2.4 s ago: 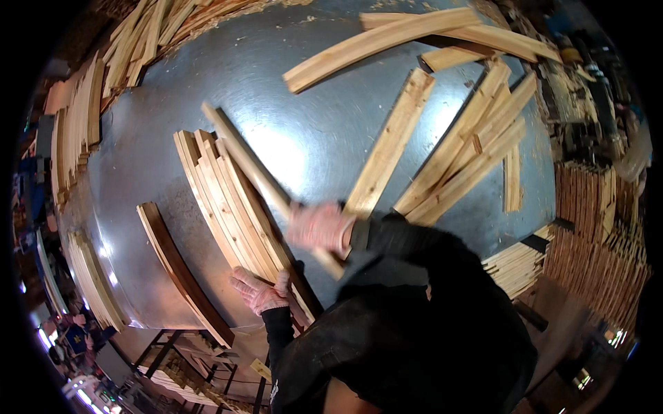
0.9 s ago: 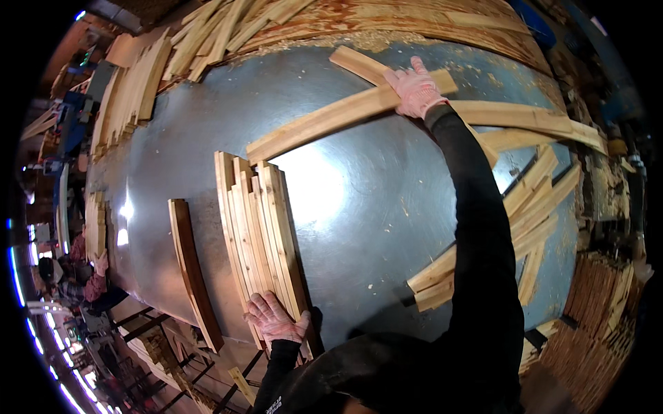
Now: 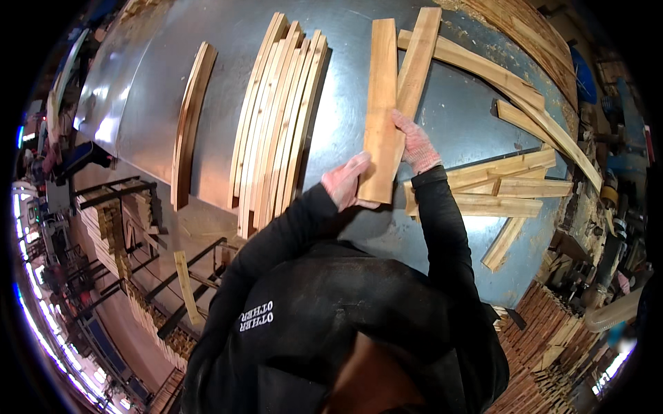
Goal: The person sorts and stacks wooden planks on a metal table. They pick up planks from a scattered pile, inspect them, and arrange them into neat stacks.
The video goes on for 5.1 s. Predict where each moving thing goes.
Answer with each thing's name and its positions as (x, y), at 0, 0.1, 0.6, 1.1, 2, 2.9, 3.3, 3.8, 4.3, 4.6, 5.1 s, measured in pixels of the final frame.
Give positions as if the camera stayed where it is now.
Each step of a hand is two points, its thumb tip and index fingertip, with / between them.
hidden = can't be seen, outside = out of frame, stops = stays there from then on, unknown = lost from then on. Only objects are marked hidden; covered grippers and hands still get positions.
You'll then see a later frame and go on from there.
long curved plank: (412, 83) (405, 96) (352, 89) outside outside stops
wide knotty plank: (380, 112) (376, 112) (322, 116) (336, 125) (329, 112) (309, 101) (301, 119) (301, 119) hidden hidden hidden
reddish wooden plank: (477, 64) (477, 64) (477, 64) (385, 31) (423, 78) (321, 111) (330, 114) (355, 146) (483, 325) (430, 371) (462, 336)
pale curved plank: hidden hidden (441, 39) (380, 22) (435, 39) (504, 85) stops
left hand: (371, 184)/(369, 156) (374, 169)/(371, 167) (342, 169)/(337, 161) (201, 22)/(193, 29) (318, 163)/(333, 143) (299, 168)/(285, 140) (326, 179)/(320, 175) (307, 205)/(311, 199) (342, 166)/(346, 148) (320, 155)/(328, 134) (317, 183)/(320, 159)
right hand: (401, 112)/(380, 116) (399, 115)/(386, 120) (400, 127)/(406, 115) (422, 58)/(422, 17) (423, 80)/(417, 82) (311, 117)/(324, 113) (335, 120)/(355, 103) (409, 118)/(435, 78) (442, 350)/(445, 345) (412, 365)/(411, 364) (449, 327)/(448, 328)

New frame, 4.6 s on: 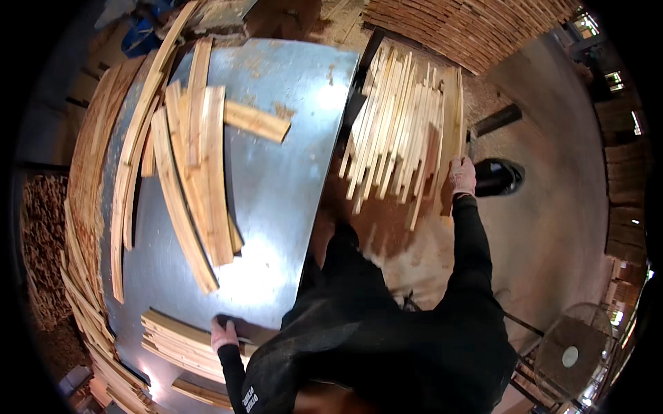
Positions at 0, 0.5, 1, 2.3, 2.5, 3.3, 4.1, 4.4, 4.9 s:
large stack of pale curved planks: (186, 346) (186, 346) (186, 346) (186, 346) (186, 346) (186, 346) (186, 346) (204, 366) (206, 358)
reddish wooden plank: (454, 135) (410, 95) hidden hidden hidden hidden hidden hidden hidden
plank with dark knots: (178, 207) (178, 207) (164, 215) (190, 305) (185, 303) (192, 320) (187, 321) (193, 336) (193, 342)
long pinkish curved plank: (133, 135) (133, 135) (133, 135) (127, 263) (132, 283) (164, 330) (159, 333) (169, 347) (171, 345)
tan wooden plank: hidden hidden hidden (154, 233) (168, 274) (157, 285) (177, 316) (188, 329) (192, 331)
smooth tan plank: hidden hidden (107, 227) (107, 227) (107, 227) (107, 227) (135, 234) (151, 206) (184, 332)
knotty pale plank: hidden hidden hidden hidden hidden (116, 299) (116, 299) (116, 299) (134, 236)
left hand: (231, 322)/(216, 317) (255, 321)/(238, 319) (207, 260)/(180, 276) (204, 313)/(206, 306) (190, 316)/(195, 305) (233, 327)/(234, 336) (240, 328)/(223, 351) (247, 339)/(231, 359) (248, 334)/(228, 358)
right hand: (453, 157)/(453, 157) (406, 112)/(408, 112) (281, 124)/(266, 106) (143, 229)/(140, 233) (166, 267)/(161, 263) (165, 282)/(163, 269) (126, 251)/(133, 241) (146, 226)/(150, 212) (144, 244)/(128, 212)

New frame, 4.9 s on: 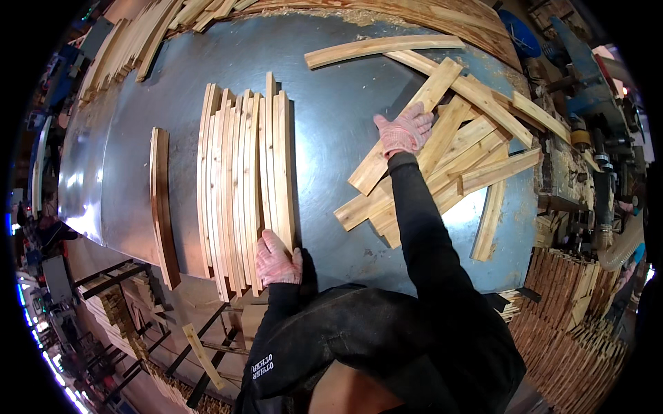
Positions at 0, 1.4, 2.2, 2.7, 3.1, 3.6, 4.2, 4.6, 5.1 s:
large stack of pale curved planks: (243, 191) (242, 193) (242, 193) (242, 193) (242, 193) (242, 193) (242, 193) (242, 193) (263, 190)
long pale plank: (383, 45) (358, 156) (331, 155) (343, 159) (351, 175) (311, 158) (297, 170) (290, 178) hidden
knotty pale plank: (406, 124) (431, 117) (357, 149) (361, 167) (368, 186) (316, 158) (311, 172) (301, 174) hidden
yellowish wooden plank: hidden hidden (351, 177) (370, 183) (385, 175) (378, 179) (330, 169) (317, 165) (321, 169)
curved tan plank: hidden (427, 96) (416, 108) (409, 83) (381, 132) (367, 131) hidden hidden hidden
left hand: (295, 252)/(261, 231) (347, 212)/(350, 206) (323, 212)/(335, 211) (360, 248)/(362, 224) (368, 245)/(361, 225) (322, 259)/(304, 246) (317, 260)/(297, 255) (323, 256)/(286, 238) (213, 200)/(198, 194)
right hand: (381, 118)/(420, 106) (404, 95)/(404, 73) (338, 194)/(325, 173) (404, 106)/(421, 90) (364, 177)/(398, 130) (354, 162)/(380, 114) (321, 148)/(321, 147) (308, 165)/(332, 136) (311, 156)/(333, 145)

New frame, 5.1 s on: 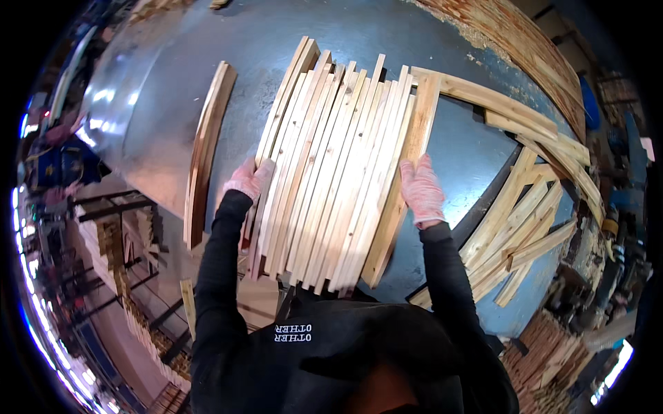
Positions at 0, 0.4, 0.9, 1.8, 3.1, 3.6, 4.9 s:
large stack of pale curved planks: (331, 171) (335, 161) outside (315, 145) (221, 94) stops
yellowish wooden plank: (406, 176) (406, 168) (493, 20) (392, 152) hidden hidden hidden
knotty golden plank: hidden hidden hidden hidden (500, 92) (492, 83) (338, 123)
orange-streaked plank: hidden hidden hidden hidden (466, 95) (509, 150) (416, 151)
small bunch of tan planks: hidden hidden hidden hidden (529, 120) (529, 120) (480, 148)
left hand: (274, 162)/(253, 148) (295, 116)/(289, 97) unknown
right hand: (403, 159)/(423, 155) (405, 135)/(409, 129) outside (360, 198)/(392, 166) (410, 94)/(432, 111) (482, 195)/(490, 191) (485, 191)/(505, 159)

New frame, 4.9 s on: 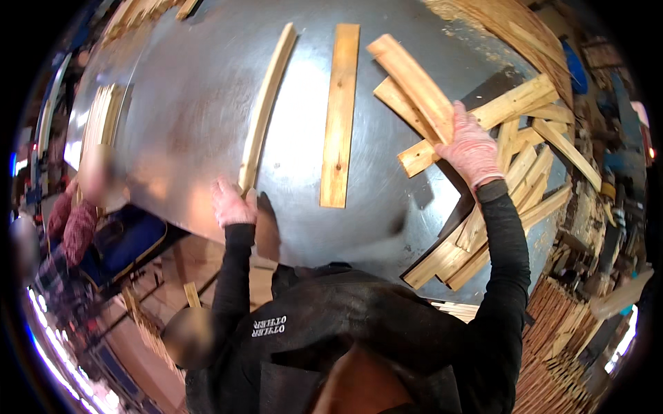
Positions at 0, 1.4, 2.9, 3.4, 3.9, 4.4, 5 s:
knotty golden plank: (265, 109) (247, 124) (247, 124) (247, 124) (235, 125) (298, 128) (220, 139)
orange-streaked plank: (340, 116) (295, 150) (292, 174) (170, 149) (152, 150) hidden hidden
small bunch of tan planks: (420, 93) (325, 139) (311, 176) (189, 149) (164, 156) hidden hidden
pair of curved reddish planks: hidden (459, 55) (459, 55) (412, 105) (375, 154) (299, 125) (239, 128)
long curved yellow plank: hidden (544, 115) (544, 115) (544, 115) (544, 115) (544, 115) (371, 14)
left hand: (268, 190)/(247, 176) (283, 202)/(282, 186) (301, 240)/(267, 203) (197, 218)/(163, 200) (242, 205)/(207, 187) (289, 215)/(265, 187) (263, 211)/(238, 197)
right hand: (442, 146)/(461, 101) (315, 175)/(290, 174) (343, 128)/(329, 108) (441, 185)/(460, 146) (383, 144)/(378, 139) (294, 129)/(315, 128) (372, 46)/(359, 9)

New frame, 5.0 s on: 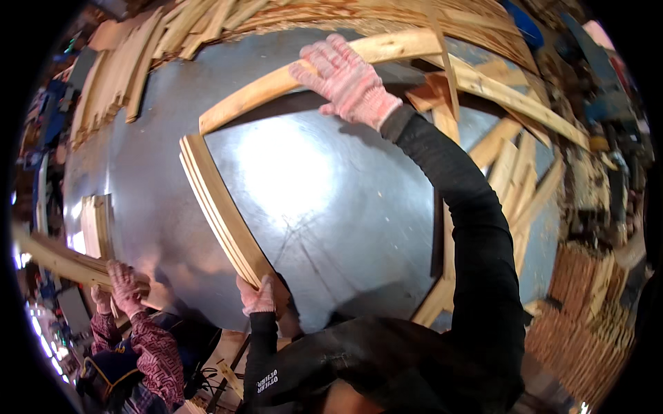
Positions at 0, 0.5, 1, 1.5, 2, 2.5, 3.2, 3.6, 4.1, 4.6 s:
knotty golden plank: (212, 217) (224, 241) (242, 223) (255, 212) (258, 213) (268, 229) (347, 287) stops
pair of curved reddish planks: (226, 212) (231, 234) (247, 232) (272, 215) (277, 215) (289, 236) (385, 295) stops
long curved yellow plank: (316, 67) (274, 112) (287, 216) (282, 227) (285, 227) (283, 231) (256, 258) hidden hidden hidden
long pale curved plank: hidden (357, 75) (357, 75) (373, 74) (370, 72) (301, 231) (362, 280) stops
golden wooden plank: hidden hidden hidden hidden hidden hidden (368, 156) (369, 149) (379, 282) (351, 253)
narrow tan plank: (539, 197) (539, 197) (539, 197) (539, 197) (539, 197) (539, 197) (539, 197) (528, 215) (510, 251) (380, 220)
left hand: (267, 276)/(242, 267) (277, 285)/(260, 274) (294, 254)/(271, 248) (302, 246)/(262, 244) (300, 246)/(259, 245) (305, 245)/(264, 242) (316, 257)/(279, 238) (342, 177)/(324, 145) (351, 337)/(362, 305) (356, 277)/(357, 261)
right hand: (326, 100)/(304, 68) (331, 110)/(324, 82) (307, 232)/(304, 223) (424, 120)/(432, 96) (412, 107)/(433, 82) (343, 262)/(343, 234) (436, 200)/(469, 193) (489, 246)/(515, 240) (475, 279)/(483, 261) (367, 274)/(372, 251)

